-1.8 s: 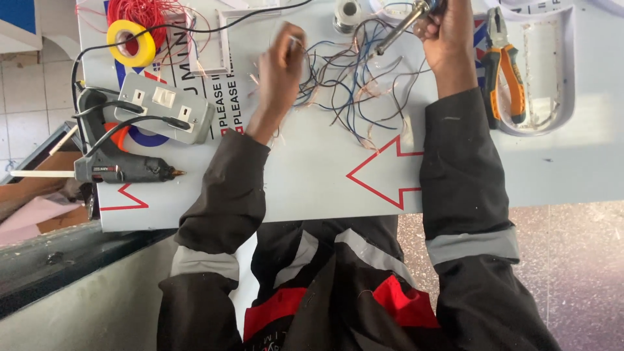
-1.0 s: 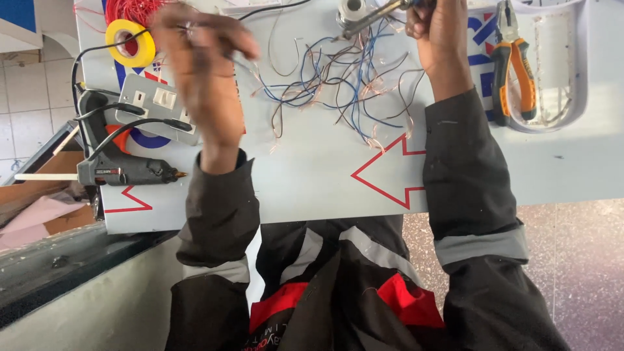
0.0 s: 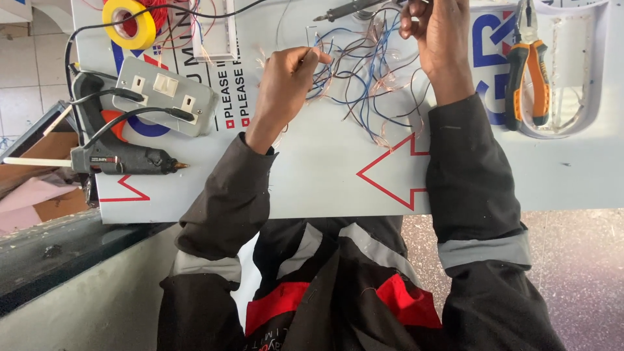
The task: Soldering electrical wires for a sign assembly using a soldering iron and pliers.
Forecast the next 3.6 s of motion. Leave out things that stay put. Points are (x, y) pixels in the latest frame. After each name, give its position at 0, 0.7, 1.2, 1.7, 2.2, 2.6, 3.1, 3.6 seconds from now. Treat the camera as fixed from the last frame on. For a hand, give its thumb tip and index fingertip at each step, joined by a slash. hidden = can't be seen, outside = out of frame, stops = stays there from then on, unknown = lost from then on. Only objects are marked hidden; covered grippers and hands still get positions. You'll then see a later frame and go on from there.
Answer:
short blue wire piece: (316, 51) (315, 48) (315, 46) (313, 46) (314, 45) (313, 45) (302, 47) (301, 46)
left hand: (315, 51)/(329, 71) (316, 48)/(328, 72) (317, 46)/(329, 68) (315, 51)/(327, 67) (315, 47)/(326, 71) (316, 48)/(326, 71) (307, 48)/(317, 62) (306, 45)/(311, 66)
right hand: outside outside/(416, 8) outside/(415, 8) outside/(417, 9) outside/(417, 10) outside/(418, 11) outside/(420, 10) outside/(414, 9)

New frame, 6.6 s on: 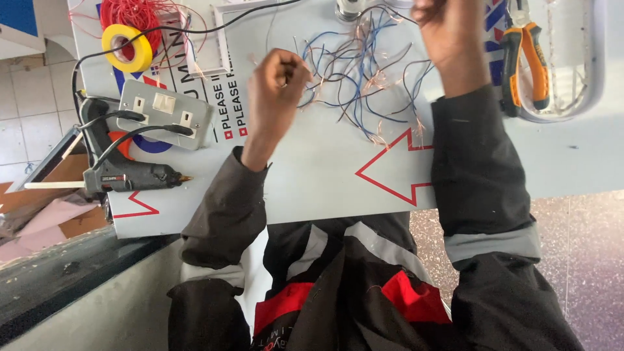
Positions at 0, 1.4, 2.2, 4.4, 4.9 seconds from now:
short blue wire piece: hidden hidden hidden (313, 73) (298, 63)
left hand: (306, 70)/(305, 71) (290, 60)/(292, 64) (292, 61)/(292, 65) (313, 62)/(325, 84) (303, 62)/(301, 81)
right hand: outside outside outside/(394, 3) outside outside

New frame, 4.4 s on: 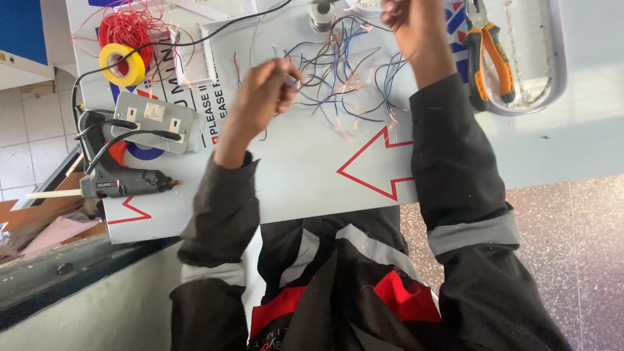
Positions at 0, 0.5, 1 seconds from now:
soldering iron with blue handle: hidden (317, 15) (306, 24)
short blue wire piece: (287, 72) (274, 66) (281, 65)
left hand: (285, 62)/(299, 83) (278, 64)/(279, 82) (281, 61)/(290, 82)
right hand: outside outside outside/(368, 10)

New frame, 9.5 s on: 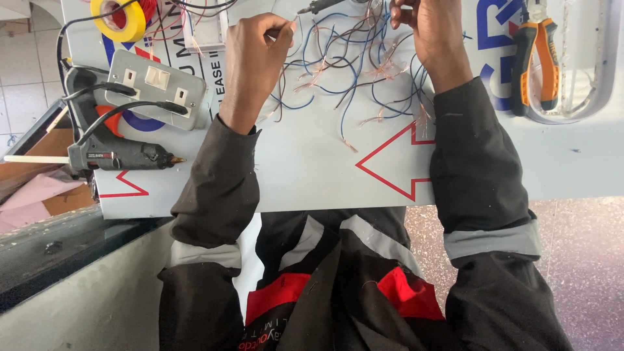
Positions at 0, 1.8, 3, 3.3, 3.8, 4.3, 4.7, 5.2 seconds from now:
soldering iron with blue handle: (324, 4) hidden hidden outside outside outside outside outside
blue wire with stripped copper end: (347, 107) (347, 107) (309, 106) (297, 123) (332, 113) stops
left hand: (294, 25)/(294, 41) (345, 82)/(340, 86) (297, 104)/(300, 103) (286, 77)/(287, 75) (308, 38)/(317, 31) (308, 24)/(324, 16) (307, 37)/(326, 21) (298, 41)/outside

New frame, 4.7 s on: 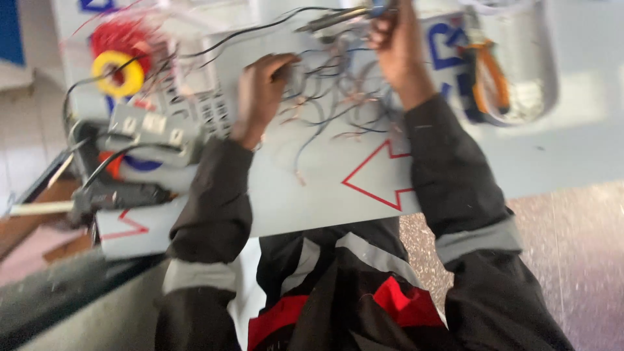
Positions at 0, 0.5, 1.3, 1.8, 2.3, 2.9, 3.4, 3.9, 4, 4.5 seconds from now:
soldering iron with blue handle: (359, 13) (353, 17) (345, 26) (343, 30) (343, 30) (343, 31) (343, 30) (348, 24) (346, 22) (326, 19)
short blue wire piece: hidden (268, 65) (275, 75) (277, 75) (276, 75) (275, 73) (273, 72) (264, 69) (267, 73) (219, 58)
left hand: (284, 73)/(299, 59) (277, 78)/(263, 40) (276, 76)/(273, 87) (279, 76)/(282, 84) (278, 76)/(282, 85) (278, 74)/(279, 86) (275, 73)/(278, 85) (269, 71)/(274, 81) (272, 77)/(280, 87) (230, 50)/(232, 52)
right hand: outside/(393, 19) outside/(388, 18) outside/(369, 18) (383, 3)/(367, 19) (382, 3)/(367, 13) (380, 5)/(364, 16) (382, 5)/(365, 18) outside/(378, 24) outside/(387, 24) outside/(403, 19)

